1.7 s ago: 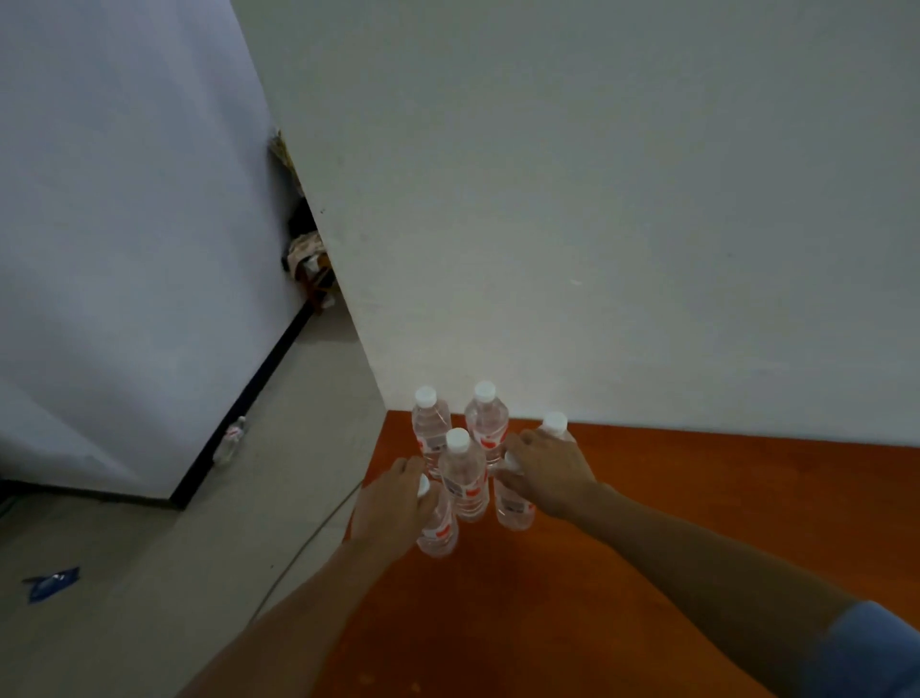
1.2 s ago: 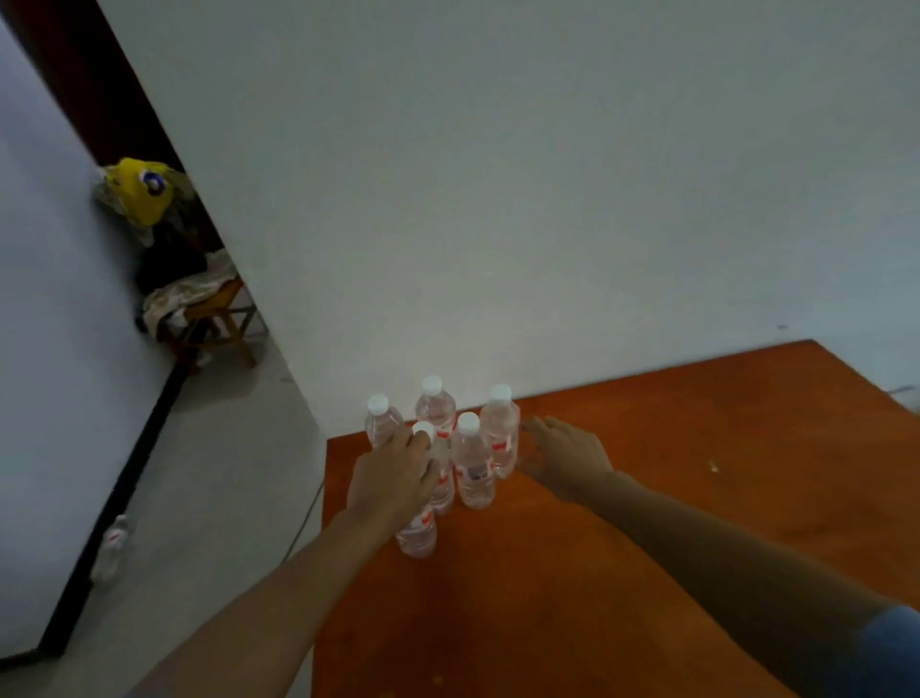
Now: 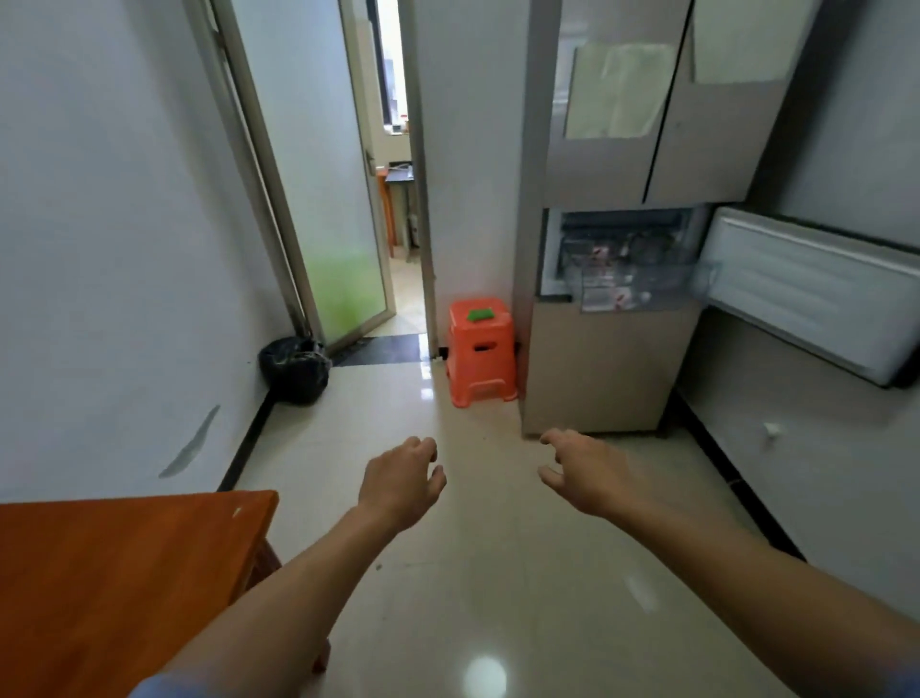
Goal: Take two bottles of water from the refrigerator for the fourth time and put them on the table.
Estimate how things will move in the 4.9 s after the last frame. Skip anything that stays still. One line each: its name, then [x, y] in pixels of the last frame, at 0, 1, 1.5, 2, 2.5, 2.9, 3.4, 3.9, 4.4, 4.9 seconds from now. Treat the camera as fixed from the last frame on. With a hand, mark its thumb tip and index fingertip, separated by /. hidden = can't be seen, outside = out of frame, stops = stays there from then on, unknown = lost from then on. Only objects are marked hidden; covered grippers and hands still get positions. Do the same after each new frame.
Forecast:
clear water bottle with red and white label: hidden [602, 278] [602, 278] [602, 278] [602, 278] [594, 276] [593, 275] [603, 257] [601, 219] [548, 300]
clear water bottle with red and white label: [615, 298] [615, 298] [615, 298] [615, 298] [615, 298] [646, 286] [648, 277] [638, 247] [650, 206] [601, 260]
left hand: [444, 463]/[433, 459] [607, 268]/[601, 269] [609, 247]/[604, 248] [604, 259]/[599, 261] [600, 259]/[594, 261] [630, 264]/[626, 259] [635, 267]/[636, 259] [617, 237]/[608, 235] [603, 194]/[595, 193] [543, 262]/[535, 268]
right hand: [534, 465]/[539, 436] [663, 276]/[671, 267] [656, 244]/[662, 239] [647, 284]/[651, 283] [641, 295]/[627, 297] [668, 280]/[665, 283] [674, 274]/[669, 276] [643, 240]/[650, 240] [648, 187]/[654, 188] [584, 231]/[582, 235]

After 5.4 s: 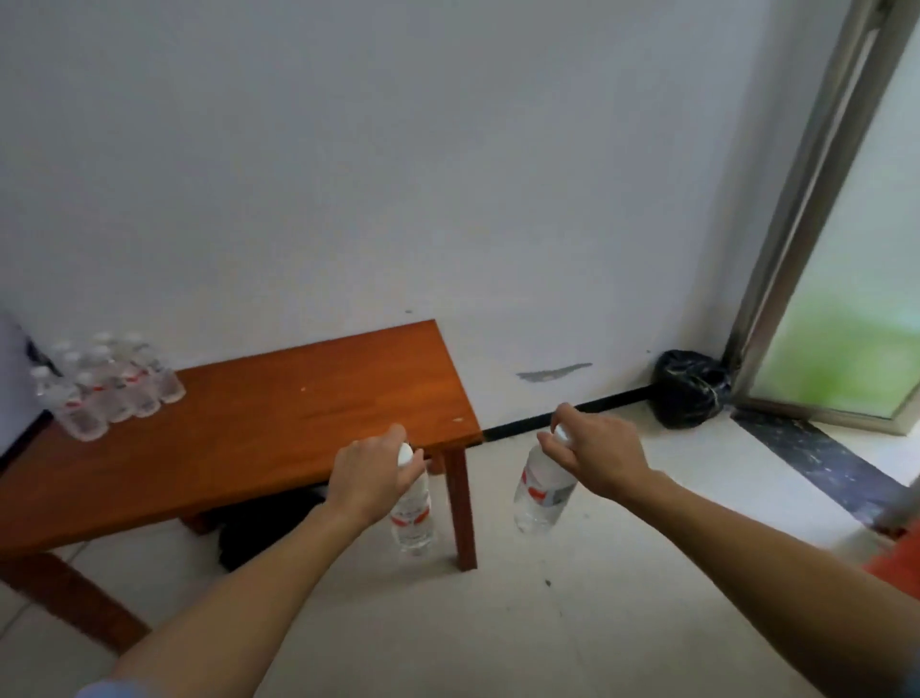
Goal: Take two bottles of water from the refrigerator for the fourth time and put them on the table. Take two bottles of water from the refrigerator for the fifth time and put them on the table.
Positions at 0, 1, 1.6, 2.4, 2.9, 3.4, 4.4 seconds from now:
clear water bottle with red and white label: [411, 507] [97, 464] [33, 404] [23, 375] [23, 375] hidden hidden
clear water bottle with red and white label: [545, 485] [198, 398] [124, 378] [94, 367] [94, 367] hidden hidden
left hand: [422, 447]/[403, 457] [85, 423]/[69, 433] [39, 376]/[30, 381] [59, 361]/[62, 355] [133, 350]/[141, 347] [277, 448]/[288, 441] outside/[919, 691]
right hand: [536, 433]/[558, 428] [171, 368]/[191, 364] [109, 355]/[124, 352] [108, 364]/[120, 348] [176, 364]/[195, 356] [302, 491]/[330, 482] outside

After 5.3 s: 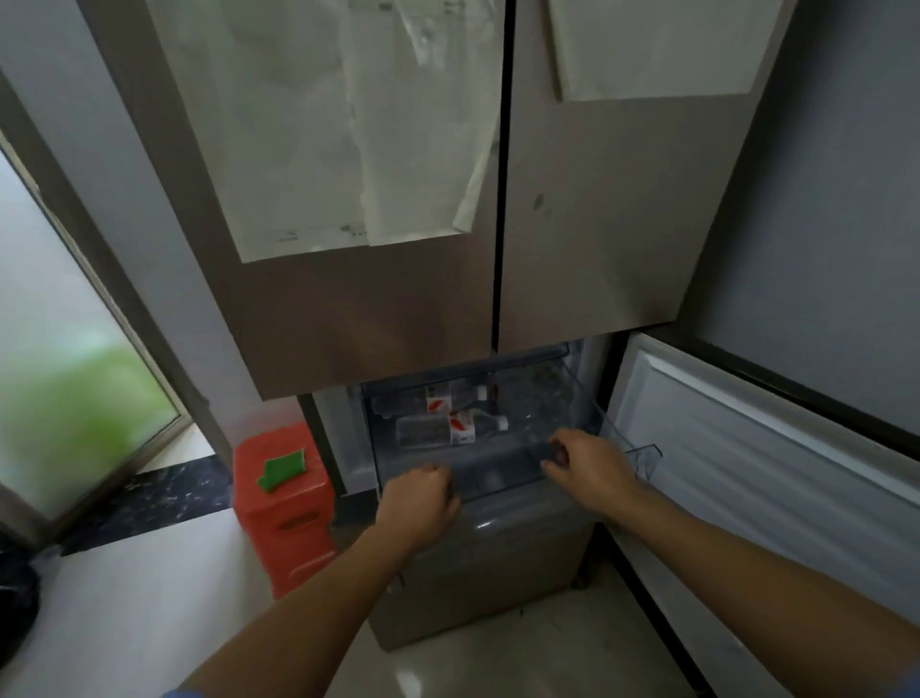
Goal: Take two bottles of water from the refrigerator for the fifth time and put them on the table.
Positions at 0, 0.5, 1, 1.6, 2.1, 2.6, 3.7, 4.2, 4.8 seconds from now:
clear water bottle with red and white label: hidden [520, 390] [510, 393] [534, 451] [494, 506] [481, 531] [434, 612] outside hidden
clear water bottle with red and white label: [451, 427] [451, 427] [451, 427] [451, 427] [451, 427] [447, 434] [520, 458] outside hidden
left hand: [459, 489]/[448, 485] [465, 483]/[450, 497] [460, 482]/[443, 497] [451, 410]/[464, 439] [435, 438]/[433, 457] [442, 483]/[427, 506] [409, 511]/[379, 530] outside unknown
right hand: [541, 460]/[549, 443] [511, 402]/[533, 408] [499, 410]/[512, 416] [579, 458]/[564, 460] [498, 412]/[503, 420] [461, 414]/[471, 399] [494, 411]/[513, 398] outside unknown

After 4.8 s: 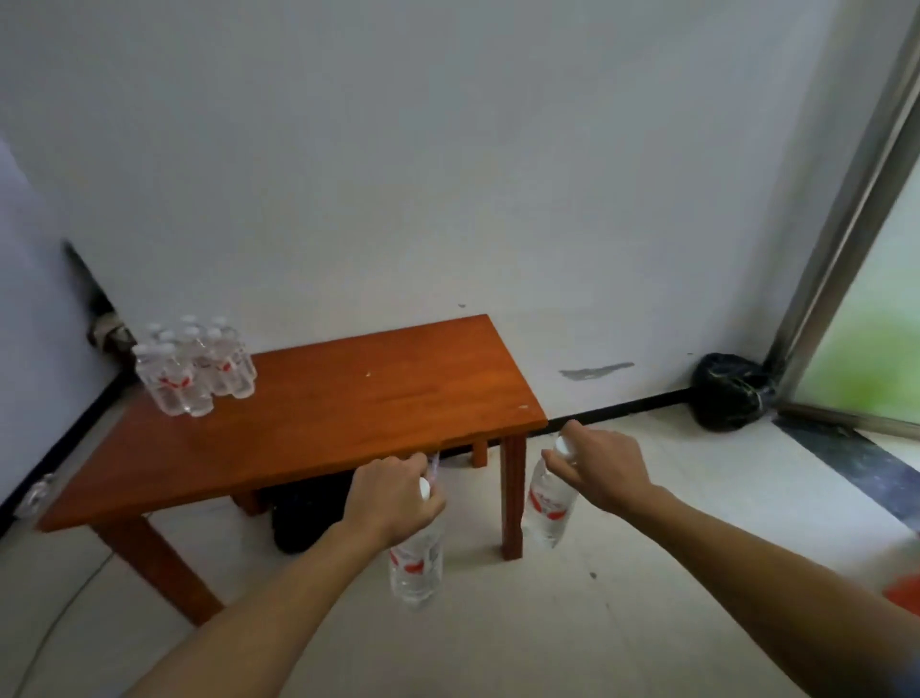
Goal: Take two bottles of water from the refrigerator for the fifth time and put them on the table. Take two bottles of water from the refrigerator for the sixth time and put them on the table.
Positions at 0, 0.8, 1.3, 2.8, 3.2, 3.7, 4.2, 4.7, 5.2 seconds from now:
clear water bottle with red and white label: [415, 551] [253, 391] [237, 338] [230, 313] hidden hidden hidden hidden hidden
clear water bottle with red and white label: [551, 494] [323, 358] [290, 325] [253, 308] hidden hidden hidden hidden hidden
left hand: [445, 486]/[420, 488] [259, 376]/[245, 379] [253, 331]/[242, 330] [354, 326]/[358, 322] [481, 376]/[487, 373] [729, 439]/[739, 437] outside outside outside
right hand: [537, 454]/[561, 443] [314, 341]/[332, 340] [290, 319]/[302, 319] [383, 333]/[396, 321] [519, 393]/[540, 383] [806, 505]/[851, 509] outside outside outside

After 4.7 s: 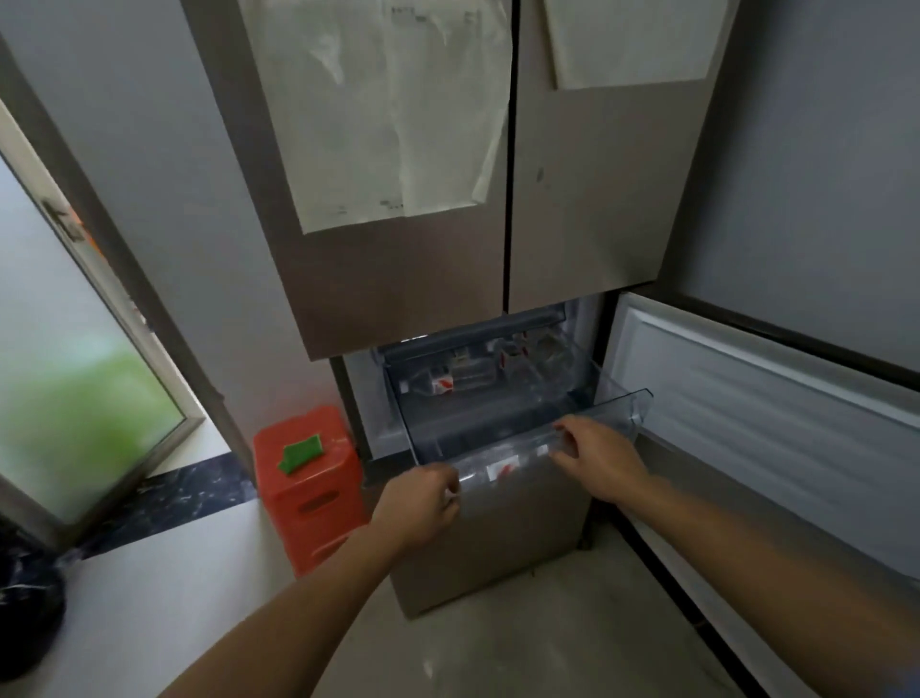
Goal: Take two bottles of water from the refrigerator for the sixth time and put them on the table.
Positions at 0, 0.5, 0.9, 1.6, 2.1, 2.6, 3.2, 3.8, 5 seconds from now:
clear water bottle with red and white label: hidden hidden [564, 337] [523, 387] [488, 397] [453, 404] [442, 405] [437, 387] hidden
clear water bottle with red and white label: [499, 466] [499, 466] [499, 466] [499, 466] [499, 466] [483, 453] [481, 440] [514, 362] hidden
left hand: [457, 492]/[457, 489] [493, 425]/[491, 429] [486, 422]/[479, 428] [470, 383]/[463, 398] [433, 379]/[438, 391] [411, 388]/[402, 402] [412, 380]/[402, 391] [405, 332]/[387, 349] unknown
right hand: [548, 450]/[553, 426] [556, 371]/[565, 365] [536, 357]/[555, 331] [555, 395]/[537, 382] [526, 412]/[512, 408] [529, 431]/[517, 428] [485, 399]/[501, 413] [482, 317]/[497, 314] unknown

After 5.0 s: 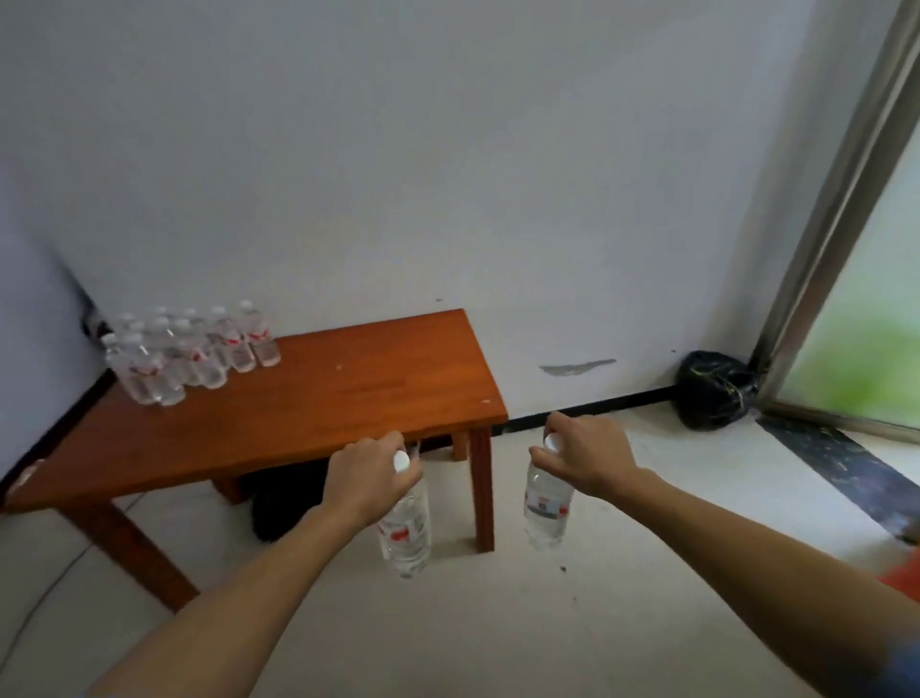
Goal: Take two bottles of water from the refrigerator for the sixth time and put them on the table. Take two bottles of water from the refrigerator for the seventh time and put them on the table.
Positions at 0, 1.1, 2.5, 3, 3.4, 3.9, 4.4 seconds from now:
clear water bottle with red and white label: [404, 521] [149, 413] [129, 336] [129, 336] hidden hidden hidden
clear water bottle with red and white label: [548, 496] [242, 374] [187, 335] [187, 335] hidden hidden hidden
left hand: [421, 456]/[399, 460] [148, 377]/[137, 382] [154, 322]/[159, 316] [218, 334]/[224, 331] [327, 398]/[330, 394] [528, 516]/[534, 509] [873, 625]/[875, 622]
right hand: [520, 447]/[547, 439] [219, 345]/[234, 343] [198, 332]/[205, 311] [257, 349]/[275, 339] [358, 433]/[384, 423] [568, 633]/[615, 640] outside

